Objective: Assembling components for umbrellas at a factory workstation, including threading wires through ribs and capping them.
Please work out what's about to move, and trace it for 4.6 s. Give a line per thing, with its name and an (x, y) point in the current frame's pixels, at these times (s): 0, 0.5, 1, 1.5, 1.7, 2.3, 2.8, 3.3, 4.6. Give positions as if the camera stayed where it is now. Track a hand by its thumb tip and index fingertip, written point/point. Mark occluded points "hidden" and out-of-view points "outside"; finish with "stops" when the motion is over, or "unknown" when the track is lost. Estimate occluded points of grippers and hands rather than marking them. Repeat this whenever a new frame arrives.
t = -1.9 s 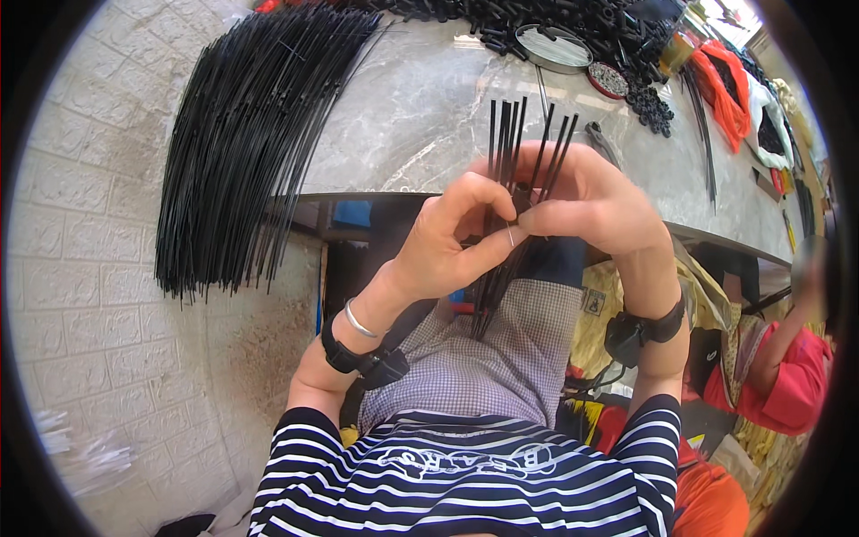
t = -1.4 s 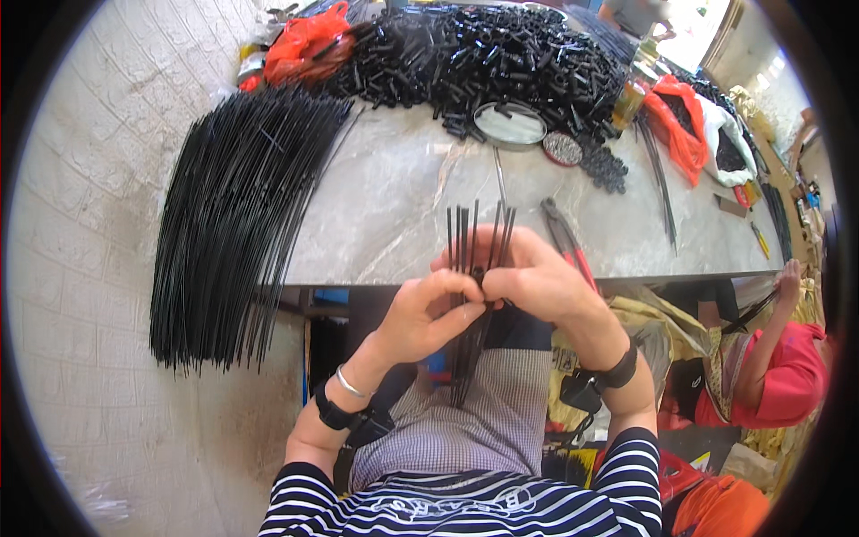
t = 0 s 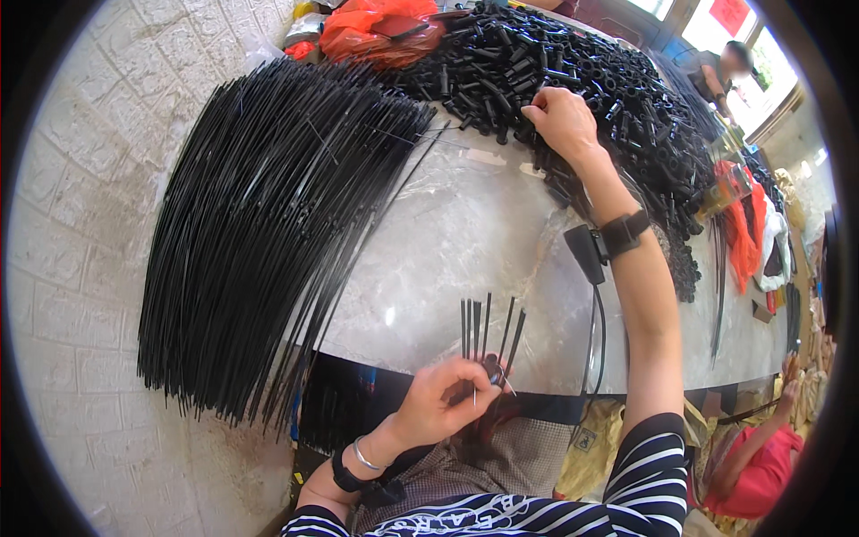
bundle of black umbrella ribs threaded with wire: (486, 376) (500, 388) (528, 419) (517, 436) (514, 440) (521, 446) (516, 444) (537, 439) (552, 444)
black plastic tubular umbrella runner: (534, 107) (629, 225) (603, 432) (562, 413) (560, 416) (571, 412) (566, 407) (580, 383) (565, 401)
left hand: (487, 395)/(482, 388) (506, 399)/(501, 395) (539, 416)/(545, 377) (542, 422)/(541, 384) (542, 421)/(537, 391) (546, 429)/(543, 402) (542, 426)/(536, 404) (544, 419)/(559, 394) (543, 445)/(566, 399)
right hand: (526, 110)/(537, 107) (658, 205)/(648, 201) (632, 414)/(645, 400) (579, 387)/(610, 371) (571, 395)/(593, 370) (598, 411)/(604, 389) (584, 422)/(587, 393) (542, 442)/(537, 414) (542, 454)/(556, 439)

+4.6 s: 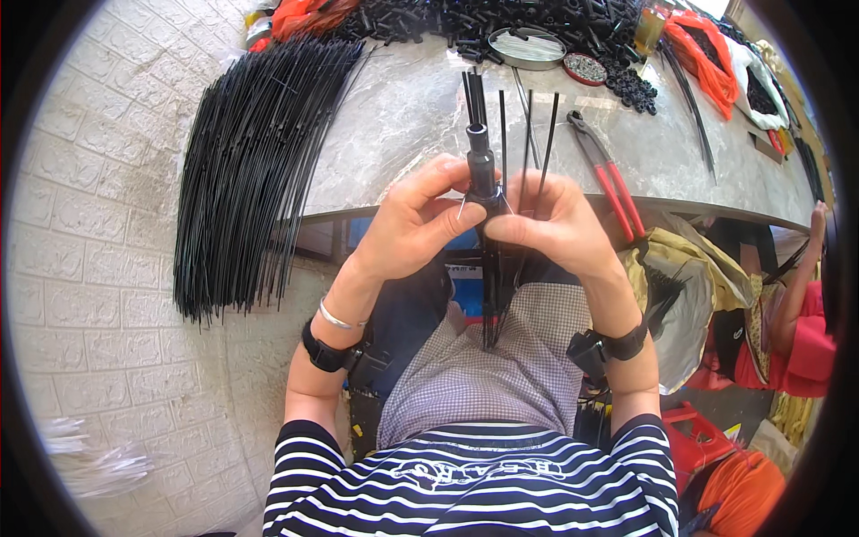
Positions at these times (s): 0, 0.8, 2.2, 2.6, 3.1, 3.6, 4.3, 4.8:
bundle of black umbrella ribs threaded with wire: (497, 222) (509, 227) (511, 229) (505, 228) (499, 224) (505, 227) (503, 235) (505, 240)
black plastic tubular umbrella runner: (482, 165) (476, 166) (472, 160) (468, 155) (467, 155) (474, 153) (452, 166) (455, 178)
left hand: (481, 217)/(488, 169) (478, 209)/(494, 177) (473, 199)/(488, 170) (472, 198)/(487, 168) (478, 203)/(484, 166) (479, 202)/(486, 156) (466, 214)/(468, 177) (466, 229)/(473, 186)
right hand: (489, 234)/(503, 220) (502, 229)/(507, 219) (505, 218)/(503, 206) (501, 218)/(499, 205) (497, 216)/(496, 203) (495, 206)/(507, 201) (508, 217)/(516, 183) (494, 235)/(498, 222)

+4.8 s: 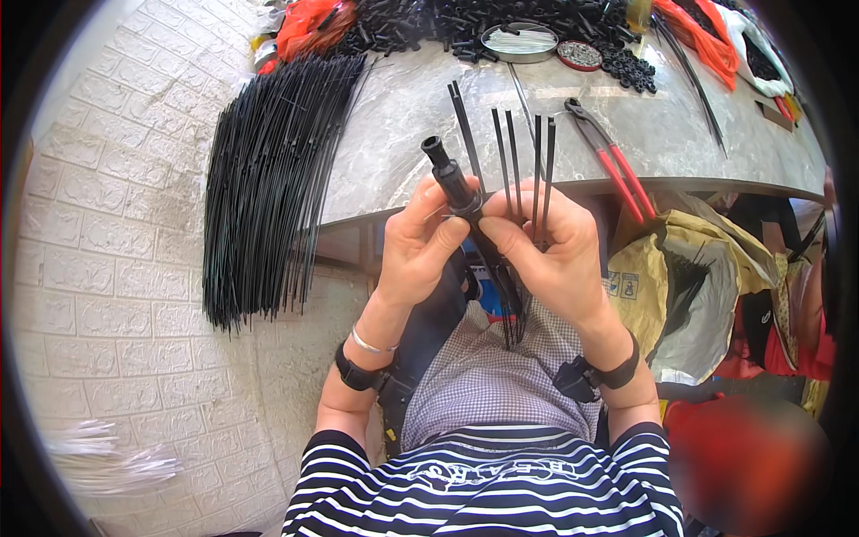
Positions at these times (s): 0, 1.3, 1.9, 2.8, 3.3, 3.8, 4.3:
bundle of black umbrella ribs threaded with wire: (503, 231) (522, 228) (488, 218) (438, 260) (437, 258) (423, 256) (414, 259)
black plastic tubular umbrella runner: (450, 176) (486, 162) (460, 157) (430, 176) (427, 179) (411, 177) (405, 183)
left hand: (465, 224)/(469, 182) (481, 211)/(474, 161) (456, 182)/(470, 151) (436, 228)/(449, 188) (421, 215)/(450, 187) (420, 218)/(435, 181) (409, 220)/(431, 183)
right hand: (491, 227)/(494, 214) (493, 221)/(504, 214) (468, 231)/(493, 192) (457, 247)/(462, 233) (448, 227)/(469, 217) (429, 227)/(461, 218) (433, 238)/(447, 218)

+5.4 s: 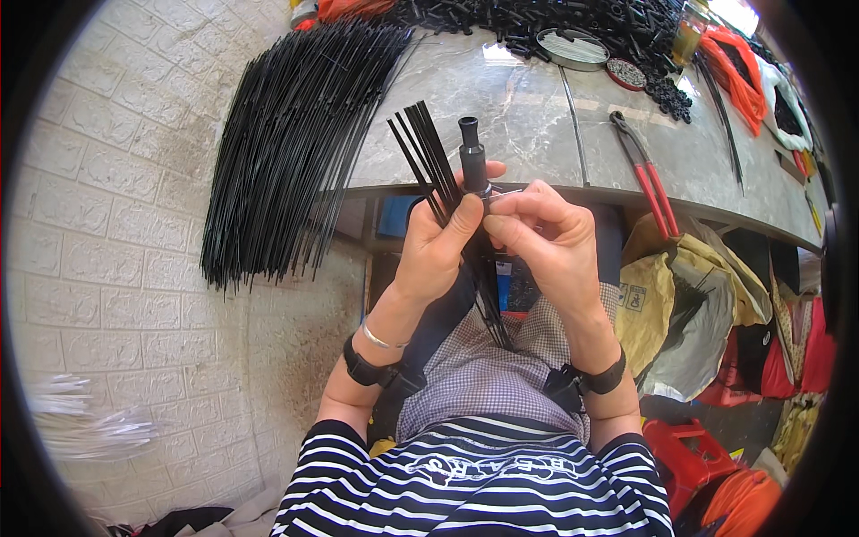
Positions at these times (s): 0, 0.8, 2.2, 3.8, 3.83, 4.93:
bundle of black umbrella ribs threaded with wire: (464, 235) (463, 249) (382, 249) (421, 184) (420, 186) (399, 198)
black plastic tubular umbrella runner: (472, 157) (475, 173) (297, 177) (434, 157) (432, 158) (404, 165)
red-handled pincers: (646, 170) (646, 170) (646, 170) (519, 249) (517, 250) (482, 277)
left hand: (476, 196)/(497, 169) (469, 211)/(508, 183) (279, 173)/(313, 167) (415, 170)/(473, 160) (413, 173)/(471, 163) (379, 184)/(458, 172)
right hand: (492, 226)/(492, 208) (499, 225)/(497, 217) (618, 215)/(611, 204) (549, 289)/(522, 266) (546, 290)/(520, 268) (484, 315)/(479, 280)

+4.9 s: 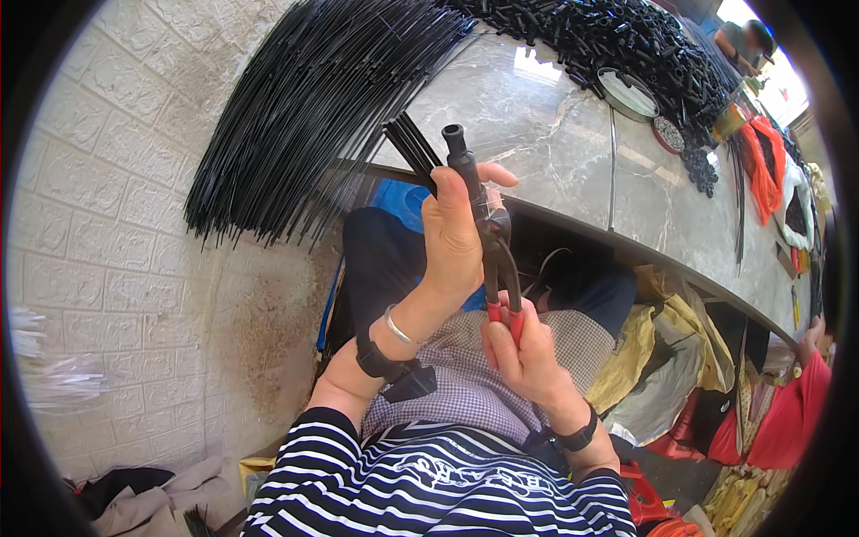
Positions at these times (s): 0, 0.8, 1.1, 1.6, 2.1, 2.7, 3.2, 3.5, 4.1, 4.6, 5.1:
bundle of black umbrella ribs threaded with wire: (446, 195) (474, 208) (494, 211) (500, 219) (503, 256) (483, 239) (494, 220) (497, 220) (492, 218) (506, 230) (512, 232)
black plastic tubular umbrella runner: (462, 161) (491, 170) (516, 177) (525, 194) (530, 241) (505, 224) (513, 183) (520, 181) (524, 187) (537, 210) (541, 219)
red-handled pincers: (502, 295) (670, 232) (671, 227) (671, 227) (671, 227) (671, 227) (668, 231) (586, 282) (575, 271) (586, 294) (573, 312)
left hand: (433, 174)/(510, 184) (474, 179)/(504, 206) (499, 186)/(525, 212) (508, 202)/(544, 206) (516, 256)/(540, 226) (513, 222)/(516, 230) (501, 184)/(529, 213) (508, 183)/(536, 207) (514, 192)/(534, 217) (527, 211)/(543, 234) (536, 222)/(546, 240)
right hand: (488, 332)/(491, 295) (669, 244)/(680, 221) (599, 243)/(617, 211) (533, 240)/(549, 222) (542, 267)/(537, 274) (591, 273)/(603, 258) (661, 269)/(668, 248) (578, 314)/(579, 283) (586, 300)/(586, 267) (579, 311)/(600, 286) (566, 362)/(569, 331)

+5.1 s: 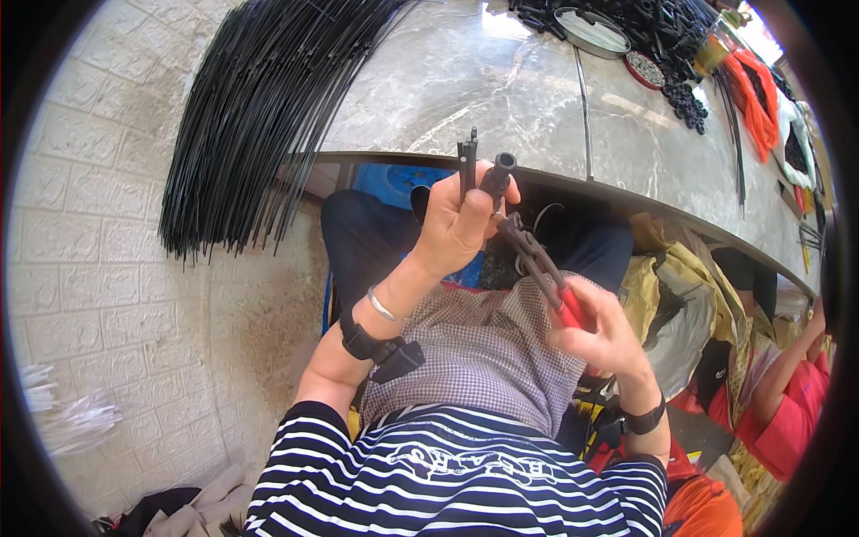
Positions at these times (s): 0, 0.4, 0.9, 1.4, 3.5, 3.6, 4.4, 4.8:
bundle of black umbrella ribs threaded with wire: (466, 199) (465, 204) (468, 209) (465, 205) (458, 197) (459, 199) (446, 177) (455, 166)
black plastic tubular umbrella runner: (497, 179) (493, 185) (498, 194) (490, 190) (488, 182) (488, 183) (435, 142) (455, 151)
red-handled pincers: (549, 279) (555, 281) (553, 290) (550, 293) (537, 272) (537, 273) (638, 163) (642, 148)
left hand: (487, 184)/(510, 201) (478, 196)/(513, 209) (479, 215)/(516, 214) (461, 211)/(513, 210) (476, 192)/(509, 211) (477, 194)/(509, 212) (402, 156)/(455, 176) (431, 153)/(483, 180)
right hand: (554, 332)/(554, 297) (555, 314)/(573, 280) (545, 344)/(560, 322) (549, 356)/(553, 324) (550, 318)/(551, 271) (550, 318)/(551, 272) (629, 196)/(640, 164) (655, 76)/(654, 70)

